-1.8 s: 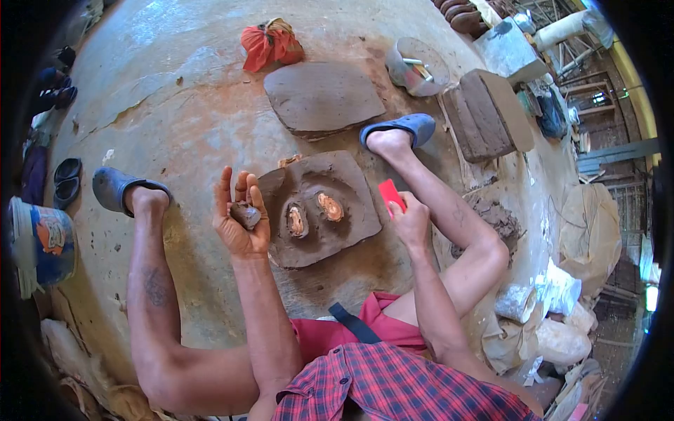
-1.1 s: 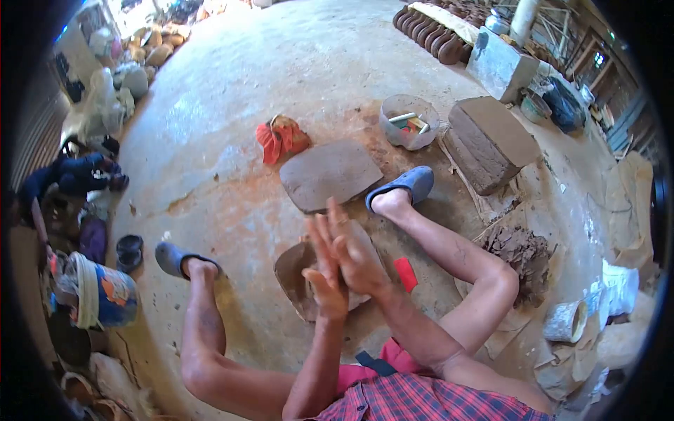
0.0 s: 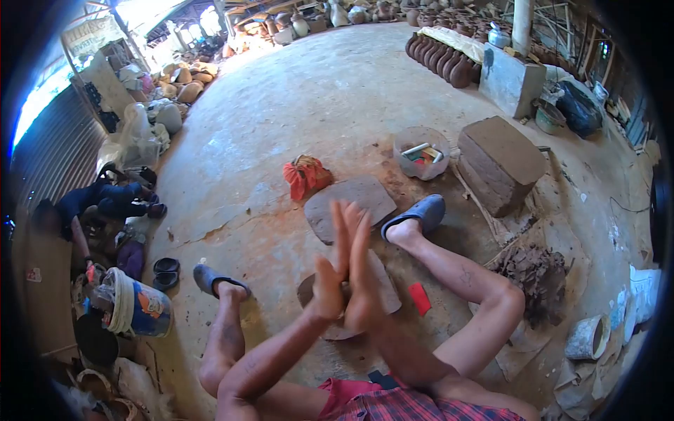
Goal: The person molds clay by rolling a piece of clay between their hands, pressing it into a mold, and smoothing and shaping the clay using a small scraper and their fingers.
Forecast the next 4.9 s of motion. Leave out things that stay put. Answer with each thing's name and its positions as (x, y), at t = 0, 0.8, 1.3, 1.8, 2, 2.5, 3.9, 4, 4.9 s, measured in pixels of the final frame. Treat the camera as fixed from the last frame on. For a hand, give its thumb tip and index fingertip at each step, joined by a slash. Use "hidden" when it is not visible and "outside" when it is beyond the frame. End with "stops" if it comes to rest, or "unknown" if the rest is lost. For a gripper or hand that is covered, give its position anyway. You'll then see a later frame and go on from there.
small hand-rolled piece of clay: (345, 290) (339, 287) (337, 286) (335, 289) (331, 292) hidden (355, 309) (354, 308) (349, 299)
left hand: (314, 261)/(333, 207) (293, 271)/(335, 236) (295, 272)/(333, 244) (303, 277)/(325, 255) (299, 282)/(315, 264) (309, 279)/(329, 251) (346, 314)/(341, 307) (345, 312)/(340, 305) (341, 299)/(342, 293)
right hand: (375, 314)/(379, 202) (313, 297)/(338, 243) (342, 243)/(367, 213) (361, 255)/(390, 229) (373, 265)/(403, 240) (330, 282)/(353, 246) (367, 310)/(365, 287) (366, 311)/(367, 287) (358, 307)/(359, 281)

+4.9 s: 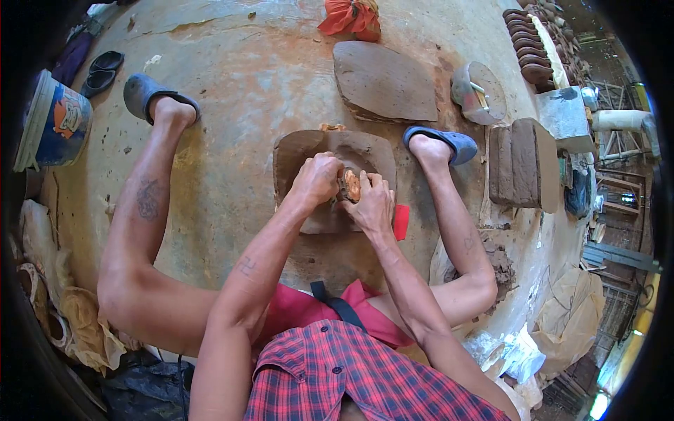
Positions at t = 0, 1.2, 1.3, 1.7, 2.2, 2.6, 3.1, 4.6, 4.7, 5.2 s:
small hand-rolled piece of clay: (341, 187) (341, 175) (340, 173) (341, 173) hidden hidden hidden hidden hidden hidden
left hand: (331, 183)/(336, 175) (332, 160)/(340, 157) (331, 162)/(338, 159) (336, 155)/(342, 149) (332, 185)/(318, 144) (340, 195)/(323, 150) (341, 183)/(340, 137) (360, 195)/(382, 168) (360, 190)/(384, 164) (356, 180)/(380, 153)
right hand: (345, 203)/(363, 173) (339, 182)/(356, 172) (341, 180)/(357, 171) (332, 166)/(357, 164) (347, 154)/(333, 145) (354, 161)/(350, 156) (360, 167)/(361, 163) (372, 190)/(374, 191) (374, 188)/(376, 188) (381, 187)/(380, 175)

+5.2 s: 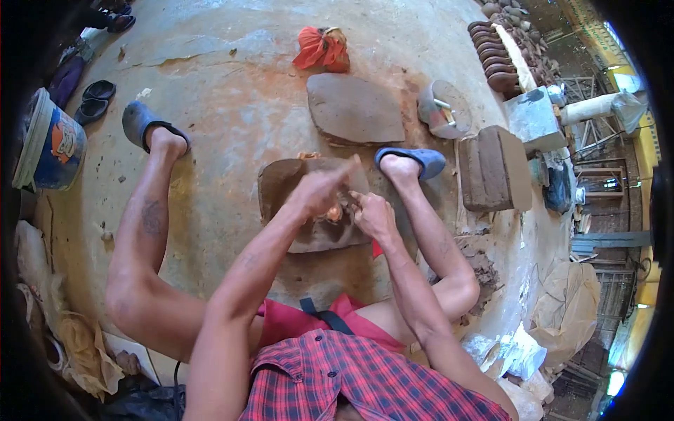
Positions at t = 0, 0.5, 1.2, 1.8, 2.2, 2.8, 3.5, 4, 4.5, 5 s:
left hand: (333, 201)/(353, 175) (258, 193)/(254, 181) (260, 189)/(254, 177) (255, 191)/(253, 180) (254, 189)/(247, 177) (253, 191)/(255, 179) (246, 194)/(259, 188) (251, 192)/(263, 186) stops
right hand: (356, 205)/(354, 195) (349, 229)/(347, 201) (337, 245)/(348, 218) (348, 228)/(370, 189) (336, 231)/(355, 181) (329, 222)/(337, 181) (323, 238)/(348, 208) (331, 204)/(343, 193) (313, 203)/(324, 186) (313, 205)/(320, 185)

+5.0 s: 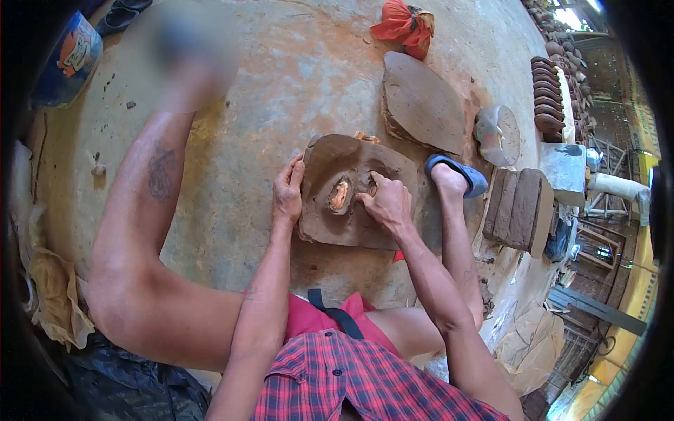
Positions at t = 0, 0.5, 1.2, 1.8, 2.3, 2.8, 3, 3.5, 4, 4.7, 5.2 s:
left hand: (298, 162)/(301, 155) (301, 162)/(303, 154) (292, 160)/(303, 156) (285, 159)/(299, 156) (283, 159)/(297, 156) (285, 158)/(303, 157) (289, 159)/(303, 156) (288, 158)/(299, 155) (283, 158)/(297, 158) (301, 175)/(294, 164) (331, 137)/(319, 104)
right hand: (359, 196)/(371, 176) (362, 196)/(369, 178) (367, 220)/(361, 194) (383, 218)/(403, 183) (368, 228)/(408, 181) (373, 235)/(399, 177) (382, 230)/(402, 170) (394, 178)/(394, 173) (391, 230)/(387, 213) (402, 262)/(403, 265) (414, 260)/(414, 260)

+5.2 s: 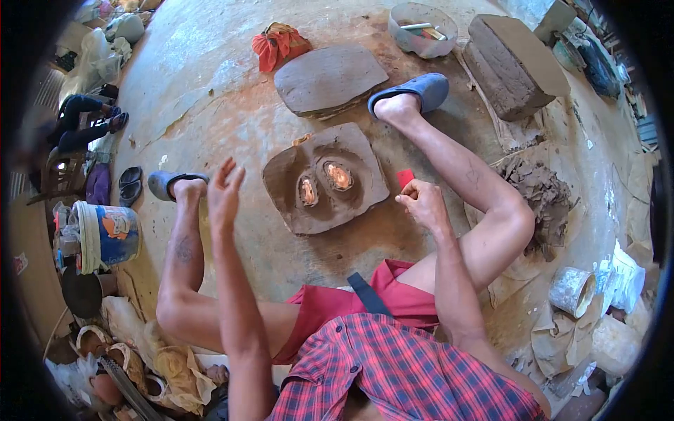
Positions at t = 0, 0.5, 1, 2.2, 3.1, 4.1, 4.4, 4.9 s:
red plastic scraper: (405, 180) (405, 180) (405, 180) (395, 156) (301, 142) (303, 171) (296, 179) (291, 193)
left hand: (240, 169)/(230, 157) (249, 211)/(234, 194) (291, 189)/(264, 178) (275, 162)/(254, 150) (294, 159)/(289, 150) (291, 160)/(288, 147) (289, 160)/(287, 148) (279, 158)/(277, 148)
right hand: (400, 197)/(403, 196) (395, 193)/(401, 194) (397, 191)/(401, 186) (394, 160)/(399, 157) (305, 143)/(307, 141) (304, 168)/(307, 169) (298, 175)/(302, 174) (297, 191)/(299, 188)

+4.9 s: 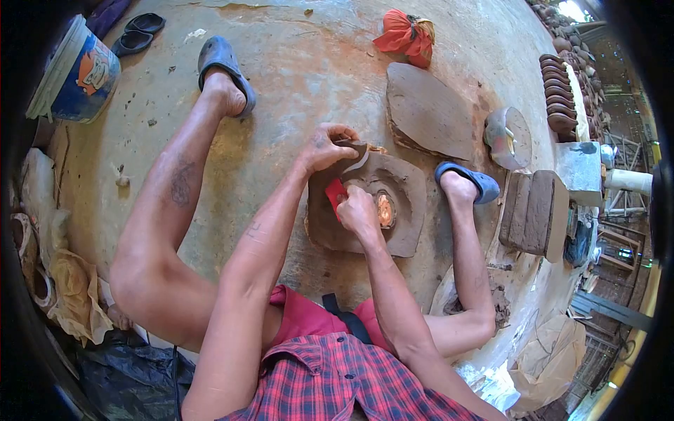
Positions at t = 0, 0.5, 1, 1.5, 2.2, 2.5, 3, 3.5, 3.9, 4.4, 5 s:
red plastic scraper: (336, 196) (328, 216) (336, 268) (526, 246) (512, 346) (497, 260) (423, 216) (406, 212) (403, 211) (401, 209) (384, 207)
clay-lined mold with two orange ovals: (366, 203) (366, 203) (366, 203) (366, 203) (365, 207) (354, 220) (385, 232) stops
long flat strip of clay: (322, 177) (314, 177) (298, 190) (565, 237) hidden hidden hidden hidden hidden hidden hidden
left hand: (353, 155)/(356, 142) (331, 144)/(329, 129) (288, 146)/(282, 129) (564, 261)/(577, 226) (324, 176)/(322, 182) (313, 238)/(315, 238) (379, 266)/(371, 271) (409, 188)/(415, 179) (410, 189)/(416, 181) (407, 189)/(414, 182) (414, 186)/(422, 181)
right hand: (344, 199)/(344, 195) (339, 222)/(335, 214) (350, 262)/(339, 254) (529, 254)/(538, 244) (515, 344)/(509, 346) (502, 263)/(496, 262) (428, 217)/(423, 217) (410, 213)/(408, 214) (408, 211)/(407, 212) (405, 210)/(405, 209) (390, 210)/(388, 205)

